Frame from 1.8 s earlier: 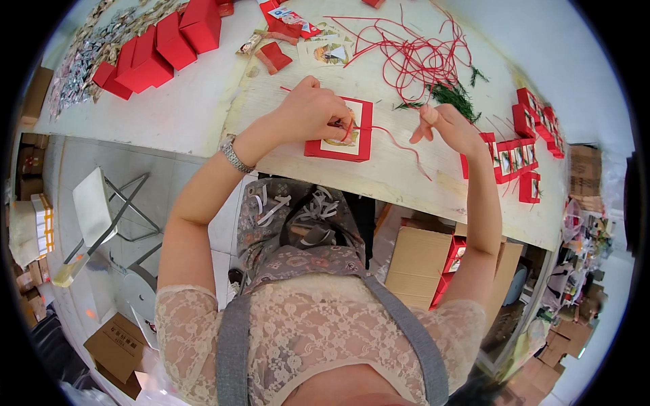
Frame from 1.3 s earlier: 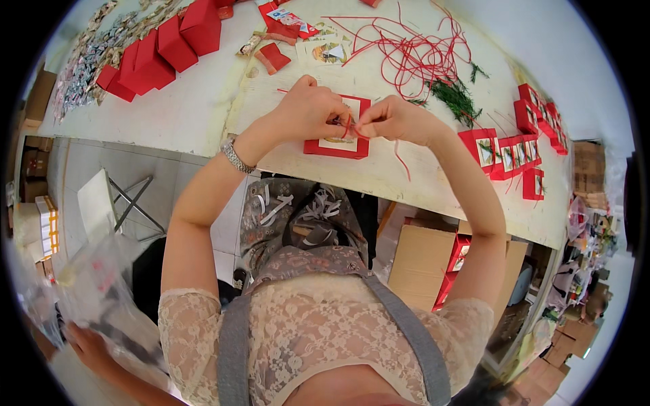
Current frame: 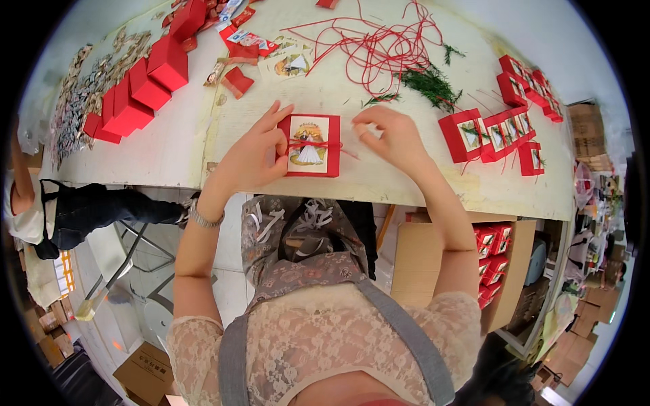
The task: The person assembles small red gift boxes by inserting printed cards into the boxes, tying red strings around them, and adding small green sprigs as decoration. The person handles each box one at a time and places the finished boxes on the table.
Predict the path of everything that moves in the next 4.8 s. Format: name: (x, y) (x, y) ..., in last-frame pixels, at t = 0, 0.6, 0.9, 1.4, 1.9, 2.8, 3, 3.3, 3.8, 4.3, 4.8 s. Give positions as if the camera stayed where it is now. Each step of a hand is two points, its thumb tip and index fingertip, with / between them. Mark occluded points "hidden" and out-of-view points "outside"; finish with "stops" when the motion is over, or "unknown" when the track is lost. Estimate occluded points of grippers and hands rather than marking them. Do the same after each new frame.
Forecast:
red gift box with wedding card: (310, 145) (314, 148) (317, 148) (316, 149) (435, 150) (481, 138) stops
red string: (317, 145) (323, 151) (324, 148) (320, 148) (441, 148) (473, 140) (479, 139) (488, 136) stops
small green sprig: (382, 98) (369, 135) (342, 121) (316, 146) (445, 150) (476, 141) (482, 139) (490, 136) stops
red gift box: hidden hidden hidden hidden outside outside outside (277, 64) (281, 142) (287, 150) (287, 150)
printed wedding card: (288, 64) (288, 64) (288, 64) (288, 64) (288, 64) (288, 64) (288, 64) (288, 65) (289, 67) (311, 78) (293, 187)
red candy packet: hidden hidden hidden hidden (330, 3) (330, 3) (330, 3) (304, 22) (309, 32) stops
left hand: (280, 156)/(273, 151) (298, 150)/(295, 144) (301, 145)/(297, 140) (306, 147)/(304, 141) (284, 140)/(284, 119) (274, 114)/(278, 107) (278, 115)/(281, 104) (291, 108)/(263, 62) (262, 140)/(255, 108) (272, 146)/(258, 118) (293, 212)/(282, 187)
right hand: (361, 131)/(360, 123) (379, 138)/(382, 133) (369, 116)/(371, 111) (335, 155)/(334, 110) (427, 175)/(461, 139) outside outside (287, 67)/(310, 34) (290, 73)/(290, 67) (334, 77)/(328, 75) (316, 221)/(311, 206)

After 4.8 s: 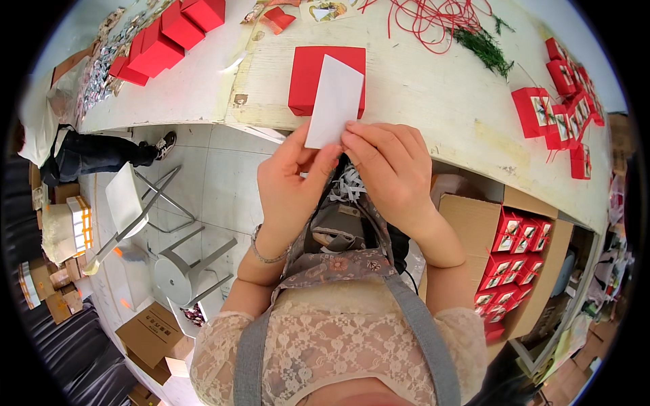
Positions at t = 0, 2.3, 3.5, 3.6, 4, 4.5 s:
printed wedding card: (334, 103) (326, 69) (353, 30) stops
left hand: (330, 143)/(320, 113) (323, 115)/(333, 104) outside outside outside unknown
right hand: (358, 158)/(354, 134) (350, 62)/(351, 56) outside unknown

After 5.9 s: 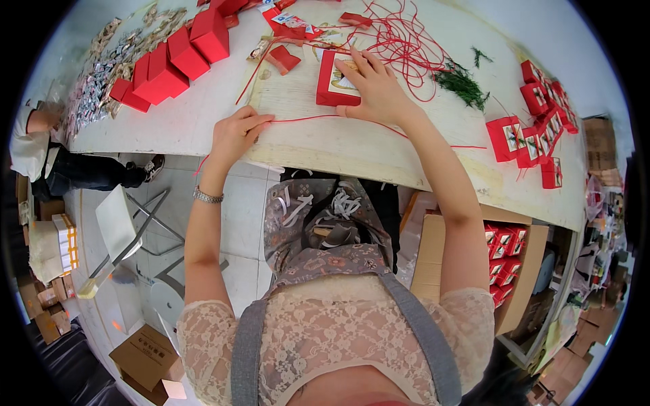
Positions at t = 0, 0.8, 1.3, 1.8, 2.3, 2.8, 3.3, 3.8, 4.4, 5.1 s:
red gift box: (342, 79) (375, 130) stops
printed wedding card: (345, 75) (381, 129) stops
red string: (330, 116) (383, 126) (404, 106) (404, 109) (374, 134) (383, 103) (368, 123) (355, 127) (364, 128) (382, 130)
left hand: (266, 126)/(270, 119) (234, 90)/(248, 83) (371, 93)/(378, 87) (392, 105)/(387, 109) (371, 110)/(380, 104) (342, 94)/(358, 95) (331, 81)/(351, 93) (324, 96)/(327, 100) (338, 131)/(331, 129) (370, 136)/(367, 136)
right hand: (342, 108)/(339, 63) (436, 139)/(438, 130) (431, 89)/(427, 81) (413, 91)/(401, 77) (428, 138)/(413, 139) (411, 92)/(403, 100) (399, 118)/(395, 121) (400, 151)/(407, 151) (401, 154)/(408, 152) (440, 108)/(450, 121)

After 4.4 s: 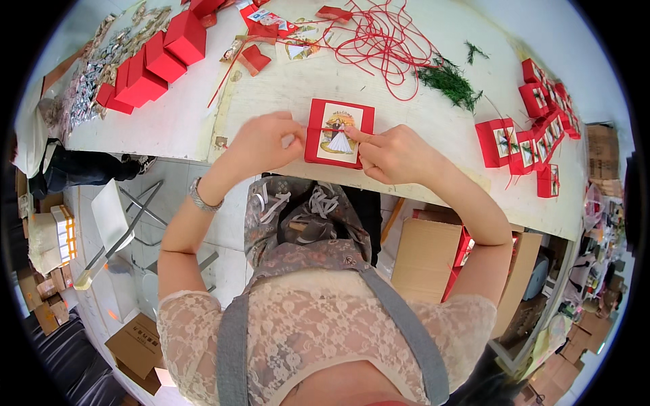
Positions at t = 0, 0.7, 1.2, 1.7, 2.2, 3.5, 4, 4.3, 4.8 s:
red gift box: (339, 133) (339, 133) (339, 133) (339, 133) (340, 138) (344, 149) (392, 151) (473, 143) (472, 144)
printed wedding card: (339, 132) (339, 132) (339, 132) (339, 132) (340, 137) (342, 150) (398, 148) (481, 143) (481, 143)
red string: (331, 130) (351, 132) (352, 128) (344, 130) (345, 138) (349, 144) (394, 142) (480, 138) (481, 143)
small green sprig: hidden hidden hidden hidden hidden (337, 150) (398, 150) (484, 142) (483, 143)
red gift box: outside outside outside outside outside outside outside outside (259, 47)
printed wedding card: hidden hidden hidden hidden hidden hidden hidden (300, 55) (326, 92)
left hand: (304, 134)/(297, 131) (339, 138)/(334, 138) (340, 138)/(336, 131) (335, 132)/(336, 127) (305, 141)/(304, 129) (332, 139)/(333, 132) (302, 55)/(299, 38) outside (238, 33)/(241, 31)
right hand: (371, 157)/(378, 155) (418, 107)/(429, 122) (367, 135)/(366, 136) (347, 133)/(355, 127) (414, 87)/(416, 86) (373, 139)/(368, 135) (398, 187)/(427, 122) (466, 164)/(497, 132) (338, 94)/(333, 80)

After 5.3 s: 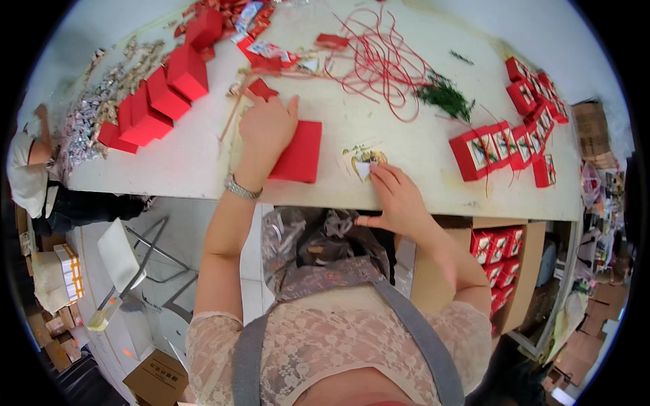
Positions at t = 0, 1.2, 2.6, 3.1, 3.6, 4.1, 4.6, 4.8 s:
printed wedding card: (366, 162) (342, 162) (318, 156) (337, 163) (238, 152) (308, 162) (304, 153) (304, 153)
left hand: (297, 99)/(274, 110) (346, 204)/(327, 165) (310, 196)/(292, 181) (333, 206)/(321, 193) (235, 188)/(220, 178) (298, 200)/(305, 191) (306, 185)/(312, 176) (307, 185)/(313, 176)
right hand: (365, 200)/(369, 174) (358, 208)/(362, 199) (364, 196)/(363, 189) (346, 198)/(350, 196) (399, 216)/(391, 216) (320, 136)/(316, 136) (306, 130)/(307, 125) (307, 130)/(308, 125)

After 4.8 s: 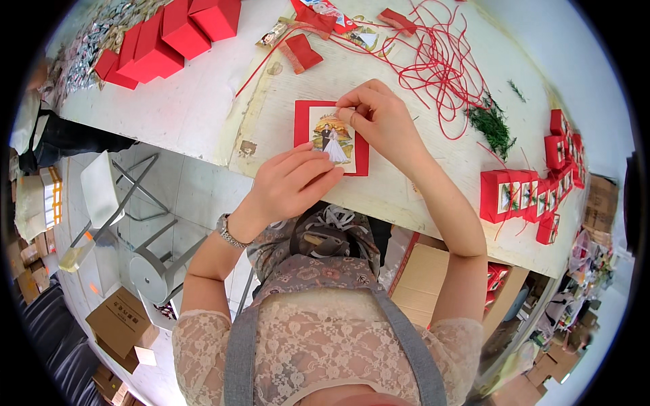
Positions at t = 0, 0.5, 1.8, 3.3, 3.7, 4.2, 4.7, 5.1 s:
red gift box: (331, 138) (331, 138) (331, 138) (362, 167) (368, 173) stops
printed wedding card: (332, 139) (332, 139) (373, 126) (367, 167) (369, 174) stops
red string: hidden hidden (466, 16) (317, 150) (398, 187) (402, 146) (404, 156) (400, 152)
left hand: (328, 178)/(339, 172) (325, 176)/(336, 166) (378, 166)/(394, 105) (297, 151)/(302, 141) (257, 121)/(272, 104) (402, 144)/(394, 142) (375, 151)/(388, 147) (359, 148)/(375, 140)
right hand: (343, 114)/(345, 108) (342, 111)/(344, 106) (473, 13)/(474, 19) (354, 192)/(383, 139) (456, 187)/(461, 186) (437, 139)/(416, 91) (430, 176)/(420, 172) (422, 165)/(417, 158)

